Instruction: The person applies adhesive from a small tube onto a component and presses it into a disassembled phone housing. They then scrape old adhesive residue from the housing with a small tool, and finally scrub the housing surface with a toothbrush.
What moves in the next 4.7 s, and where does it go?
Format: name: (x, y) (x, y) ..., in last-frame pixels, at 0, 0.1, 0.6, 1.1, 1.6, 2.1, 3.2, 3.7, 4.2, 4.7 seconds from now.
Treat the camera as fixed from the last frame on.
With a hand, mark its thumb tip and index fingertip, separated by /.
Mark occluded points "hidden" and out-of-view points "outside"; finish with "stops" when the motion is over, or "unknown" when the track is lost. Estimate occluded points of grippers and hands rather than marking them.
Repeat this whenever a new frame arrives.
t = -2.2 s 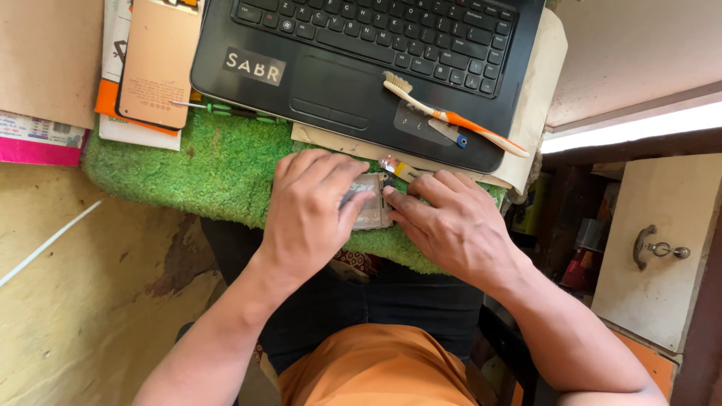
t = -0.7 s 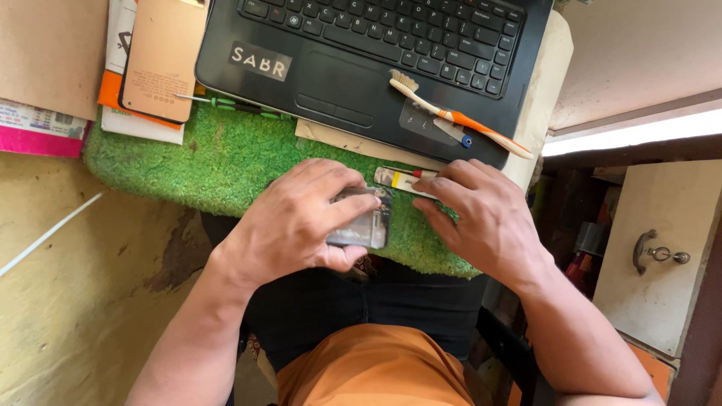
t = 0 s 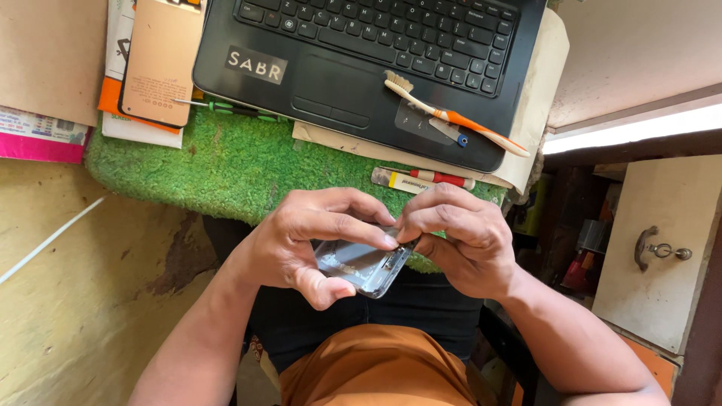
disassembled phone housing: (347, 257) (348, 257) (335, 203) stops
red and white screwdriver: (440, 178) (440, 178) (440, 178) (434, 176) (443, 178) (447, 175) (449, 174) stops
left hand: (343, 295)/(383, 243) (346, 295)/(385, 241) (361, 237)/(383, 203) (335, 154)/(331, 149) (339, 151)/(337, 144) (339, 148)/(336, 137) (381, 209)/(382, 191) (386, 204)/(396, 186) (377, 227)/(379, 211) (366, 240)/(379, 213)
right hand: (406, 243)/(403, 233) (407, 244)/(404, 233) (438, 190)/(441, 171) (452, 186)/(456, 178) (450, 187)/(466, 183) (455, 185)/(466, 179) (456, 183)/(466, 175) (455, 181)/(465, 174) (456, 190)/(467, 176) (463, 174)/(468, 162)

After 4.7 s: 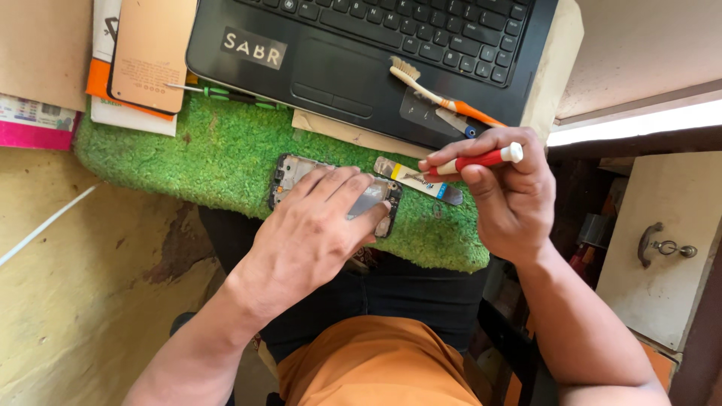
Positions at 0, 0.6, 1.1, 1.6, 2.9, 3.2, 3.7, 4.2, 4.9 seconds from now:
red and white screwdriver: (460, 165) (444, 172) (440, 172) (438, 173) (439, 175) (444, 173) (438, 175) stops
right hand: (469, 167)/(475, 155) (442, 177)/(455, 150) (436, 177)/(444, 153) (433, 180)/(441, 154) (438, 178)/(445, 155) (442, 177)/(451, 153) (436, 179)/(442, 155) stops

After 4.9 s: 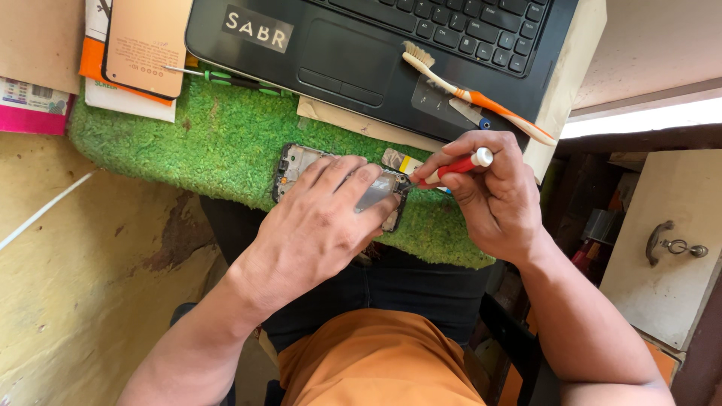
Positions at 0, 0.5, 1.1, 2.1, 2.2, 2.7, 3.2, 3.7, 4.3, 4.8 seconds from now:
red and white screwdriver: (447, 169) (449, 167) (447, 168) (447, 168) (447, 167) (450, 162) (450, 156) (450, 169) (433, 195) (424, 197)
right hand: (445, 173)/(453, 150) (449, 170)/(458, 145) (448, 171)/(456, 146) (448, 171)/(455, 148) (448, 171)/(457, 147) (451, 162)/(459, 135) (457, 150)/(469, 109) (449, 174)/(461, 137) (431, 198)/(430, 171) (410, 200)/(422, 168)

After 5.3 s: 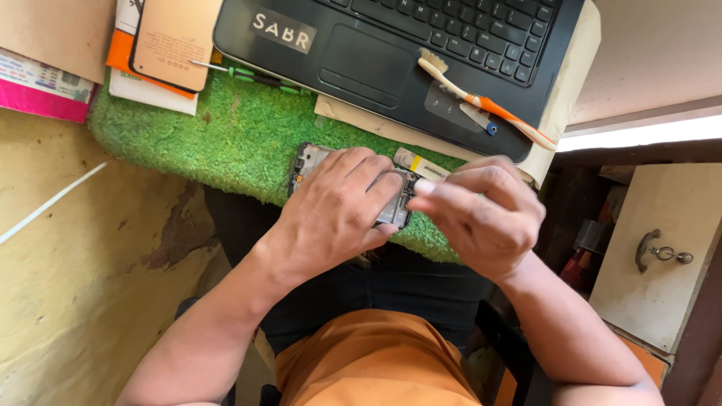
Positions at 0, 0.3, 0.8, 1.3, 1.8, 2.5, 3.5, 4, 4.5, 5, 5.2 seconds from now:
disassembled phone housing: (352, 187) (355, 188) (356, 188) (356, 187) (356, 187) (357, 185) (355, 187) (370, 182) (379, 188) stops
red and white screwdriver: (426, 198) (419, 201) (430, 190) (430, 187) hidden hidden hidden (487, 174) (490, 178) (494, 180) (496, 182)
left hand: (391, 228)/(397, 182) (389, 231)/(397, 177) (332, 217)/(346, 150) (305, 211)/(323, 136) (302, 203)/(318, 132) (304, 201)/(317, 134) (322, 214)/(331, 139) (327, 223)/(325, 141) (340, 229)/(340, 146) (337, 227)/(338, 135) (335, 230)/(326, 132)
right hand: (414, 200)/(421, 177) (421, 189)/(426, 178) (427, 199)/(435, 174) (440, 185)/(437, 168) (434, 184)/(443, 162) (421, 207)/(433, 177) (432, 180)/(425, 165) (456, 174)/(444, 160) (453, 176)/(459, 169) (463, 187)/(461, 172) (463, 187)/(461, 171)

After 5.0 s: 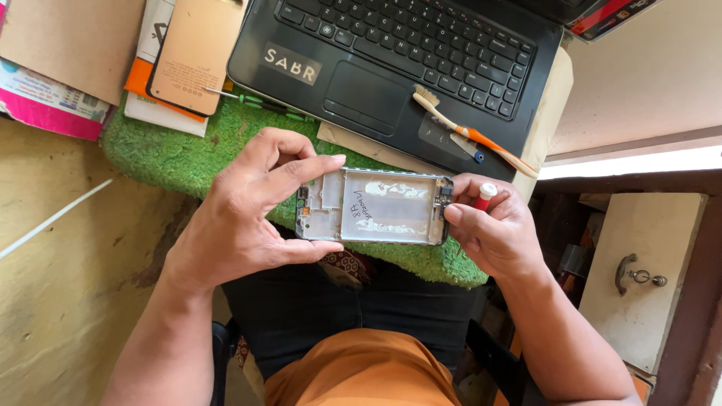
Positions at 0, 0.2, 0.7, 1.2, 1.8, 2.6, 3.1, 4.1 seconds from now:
disassembled phone housing: (373, 208) (373, 210) (359, 218) (345, 249) (372, 248) (375, 308) (369, 310) (370, 312)
red and white screwdriver: (482, 203) (484, 205) (457, 231) (428, 220) (392, 208) stops
small metal blade with blue end: (466, 147) (466, 147) (466, 147) (466, 147) (454, 149) (423, 233) (420, 240) (419, 243)
left hand: (335, 246)/(339, 159) (333, 248)/(328, 155) (313, 236)/(343, 130) (287, 199)/(369, 157) (329, 190)/(391, 158) (364, 229)/(435, 226) (366, 233)/(437, 232) (370, 237)/(437, 231)
right hand: (453, 210)/(451, 195) (453, 210)/(451, 195) (423, 251)/(404, 229) (404, 220)/(396, 193) (453, 181)/(465, 152) (432, 253)/(436, 239) (439, 277)/(429, 254) (434, 267)/(426, 249)

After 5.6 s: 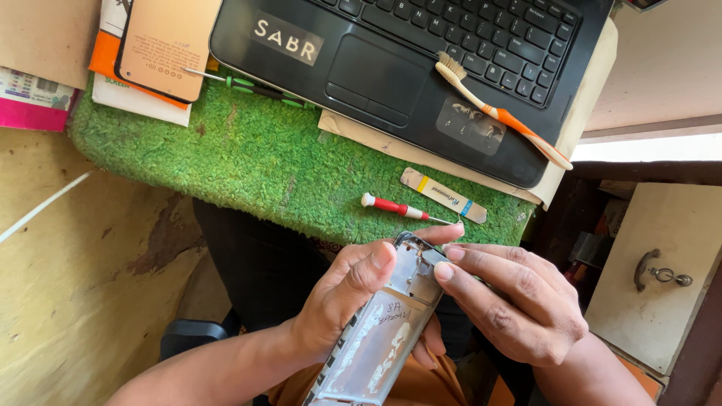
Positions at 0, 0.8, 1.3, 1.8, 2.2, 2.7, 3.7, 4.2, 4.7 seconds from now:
right hand: (453, 276)/(446, 264) (448, 273)/(444, 261) (447, 267)/(448, 259) (448, 266)/(447, 260) (450, 270)/(448, 263) (451, 266)/(449, 259) (455, 264)/(465, 261) (447, 269)/(452, 262) (444, 272)/(451, 265)

